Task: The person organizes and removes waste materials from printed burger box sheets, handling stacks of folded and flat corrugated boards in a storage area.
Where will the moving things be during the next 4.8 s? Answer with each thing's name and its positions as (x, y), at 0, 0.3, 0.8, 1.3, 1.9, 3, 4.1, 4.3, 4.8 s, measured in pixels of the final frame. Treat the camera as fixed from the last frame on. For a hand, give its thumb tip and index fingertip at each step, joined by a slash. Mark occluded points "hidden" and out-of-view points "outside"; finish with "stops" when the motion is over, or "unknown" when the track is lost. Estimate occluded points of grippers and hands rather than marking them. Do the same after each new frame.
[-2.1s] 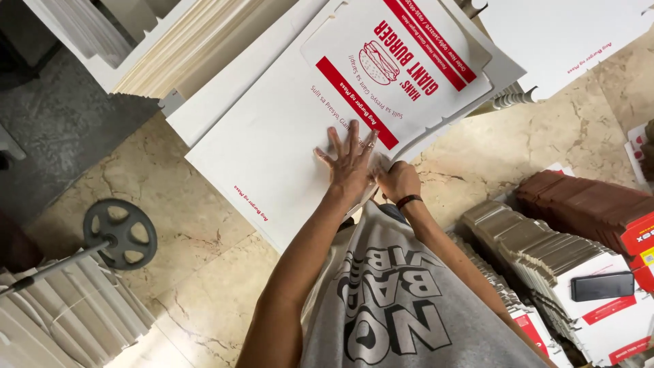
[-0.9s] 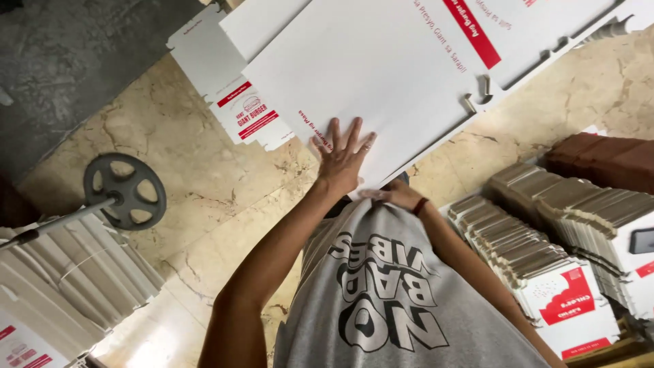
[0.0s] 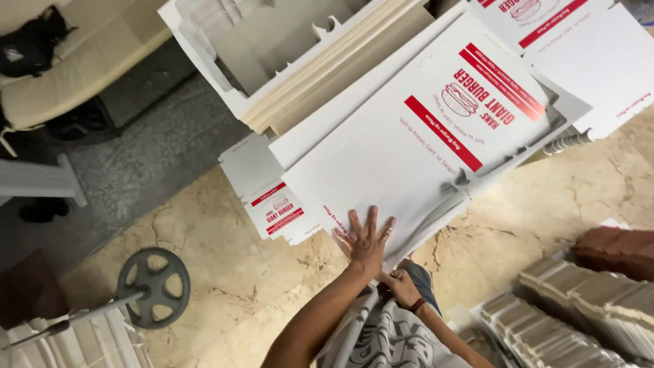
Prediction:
bunch of printed burger box blanks: (424, 158) (421, 156) (442, 174) (480, 159) (370, 176) (432, 157) (417, 163) (414, 156) (417, 140)
left hand: (371, 265)/(392, 218) (379, 189)/(378, 155) (401, 123)/(397, 123) (404, 144)/(399, 134) (270, 220)/(272, 206) (351, 277)/(344, 276) (399, 173)/(383, 146) (519, 112)/(524, 83) (517, 94)/(525, 65)
right hand: (376, 272)/(393, 286) (380, 264)/(379, 276) (438, 292)/(431, 281) (558, 303)/(552, 303) (589, 149)/(601, 128) (465, 53)/(465, 46) (506, 54)/(499, 46) (505, 54)/(501, 51) (505, 46)/(505, 47)

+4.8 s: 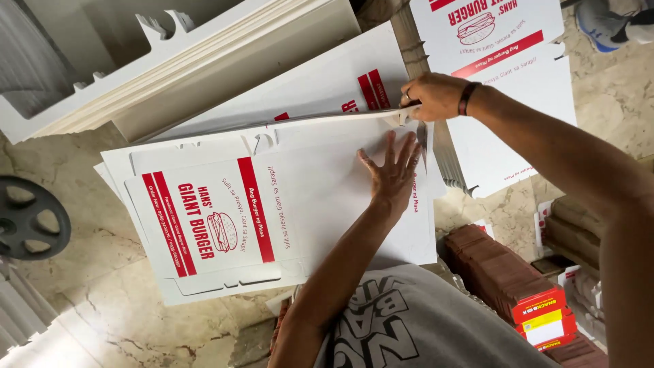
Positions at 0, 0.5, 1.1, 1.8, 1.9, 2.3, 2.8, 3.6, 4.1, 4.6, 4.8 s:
bunch of printed burger box blanks: (286, 206) (286, 207) (292, 208) (288, 212) (288, 210) (286, 208) (286, 211) (295, 204) (283, 195) (298, 201) (297, 200)
thin cardboard waste strips: (342, 117) (338, 116) (269, 185) hidden hidden hidden hidden hidden hidden hidden hidden
left hand: (401, 181)/(420, 151) (398, 180)/(419, 151) (408, 179)/(419, 148) (399, 222)/(411, 181) (402, 227)/(416, 179) (400, 221)/(415, 174) (402, 229)/(413, 185) (413, 243)/(421, 197) (411, 240)/(419, 199) (421, 231)/(425, 195) (407, 242)/(420, 196)
right hand: (411, 116)/(413, 112) (414, 122)/(417, 115) (418, 204)/(414, 203) (430, 197)/(432, 198) (428, 192)/(432, 197) (426, 172)/(429, 171) (441, 208)/(443, 208) (440, 230)/(429, 238) (411, 227)/(405, 238) (420, 245)/(424, 240) (431, 227)/(421, 232)

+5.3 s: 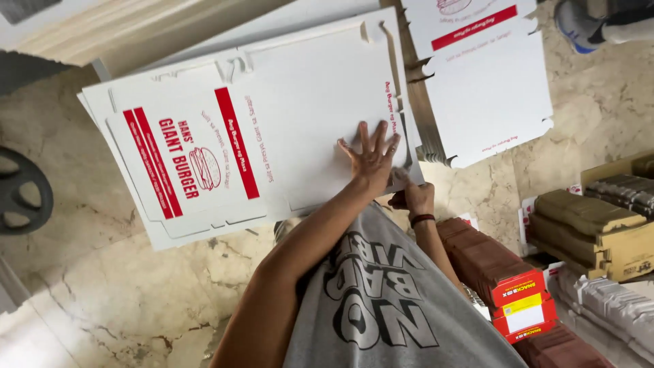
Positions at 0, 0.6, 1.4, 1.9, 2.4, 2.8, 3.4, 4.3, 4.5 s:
bunch of printed burger box blanks: (266, 138) (269, 132) (278, 133) (276, 130) (268, 135) (268, 136) (272, 127) (279, 137) (282, 136)
left hand: (376, 171)/(396, 135) (379, 162)/(390, 136) (281, 193)/(302, 154) (279, 195)/(301, 159) (270, 190)/(300, 155) (268, 186)/(301, 156) (269, 183)/(299, 152) (114, 101)/(116, 79) (124, 95)/(124, 89)
right hand: (396, 169)/(394, 183) (410, 181)/(407, 194) (304, 198)/(305, 203) (310, 198)/(307, 202) (291, 193)/(292, 213) (297, 194)/(297, 210) (296, 205)/(306, 202) (413, 155)/(427, 145) (413, 157)/(424, 147)

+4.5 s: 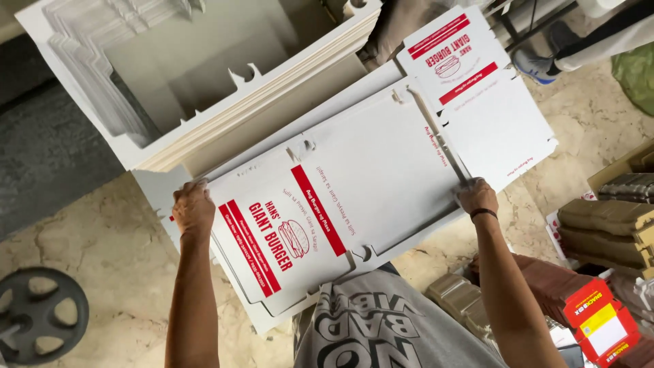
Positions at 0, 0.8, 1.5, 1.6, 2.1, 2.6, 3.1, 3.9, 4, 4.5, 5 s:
bunch of printed burger box blanks: (345, 199) (342, 197) (340, 201) (339, 203) (338, 198) (345, 199) (330, 205) (342, 203) (340, 197) (347, 213) (347, 213)
white cardboard waste frame: (345, 199) (342, 200) (345, 197) (345, 198) (339, 198) (346, 199) (340, 202) (354, 199) (349, 194) (350, 195) (319, 153)
left hand: (207, 193)/(206, 188) (216, 189)/(213, 183) (330, 132)/(326, 125) (329, 133)/(326, 124) (268, 185)/(234, 170) (247, 296)/(243, 299) (242, 296)/(237, 298) (234, 313)/(226, 310) (225, 310)/(221, 308) (206, 321)/(208, 327) (126, 306)/(125, 343)
right hand: (462, 192)/(467, 182) (466, 191)/(466, 185) (464, 192)/(466, 185) (464, 193)/(466, 185) (465, 193)/(464, 172) (428, 143)/(440, 150) (438, 144)/(439, 137) (452, 131)/(455, 131) (454, 128)/(459, 133) (455, 105)/(456, 104) (441, 37)/(442, 30)

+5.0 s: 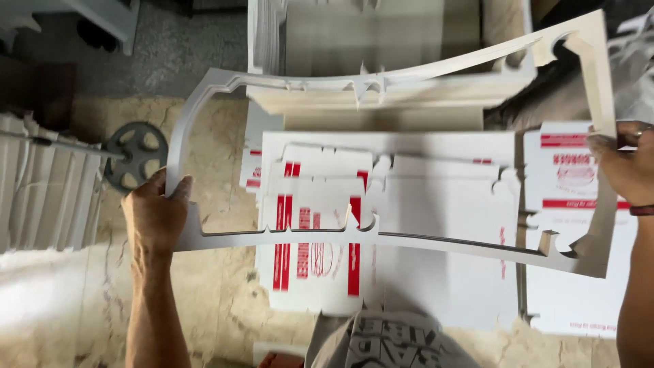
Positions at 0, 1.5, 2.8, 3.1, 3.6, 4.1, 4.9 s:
bunch of printed burger box blanks: (388, 240) (388, 240) (387, 226) (400, 223) (373, 244) (436, 218) (639, 247)
white cardboard waste frame: (393, 164) (381, 17) stops
left hand: (187, 179)/(170, 202) (239, 75)/(213, 55) (286, 192)/(287, 186) (276, 196)/(278, 187) (232, 187)/(242, 162) (293, 157)/(289, 160) outside

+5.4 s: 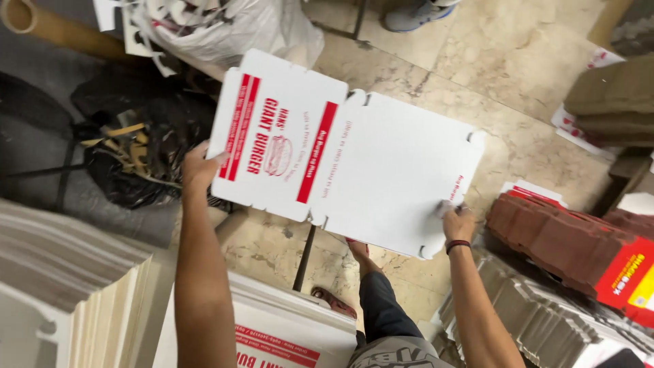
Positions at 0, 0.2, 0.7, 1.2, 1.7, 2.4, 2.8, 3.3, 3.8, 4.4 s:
bunch of untrimmed printed burger sheets: (276, 337) (276, 337) (276, 337) (258, 353) (263, 328) (255, 351) (253, 351) (249, 360) outside outside
left hand: (232, 154)/(219, 143) (235, 152)/(219, 141) (220, 152)/(183, 145) outside outside outside outside outside outside outside
right hand: (448, 207)/(454, 200) (445, 200)/(458, 197) (445, 203)/(456, 202) (335, 319)/(344, 307) (330, 310)/(351, 293) (324, 343)/(333, 329) (329, 337)/(335, 328) (307, 366)/(325, 318) outside/(296, 361) outside/(296, 357)

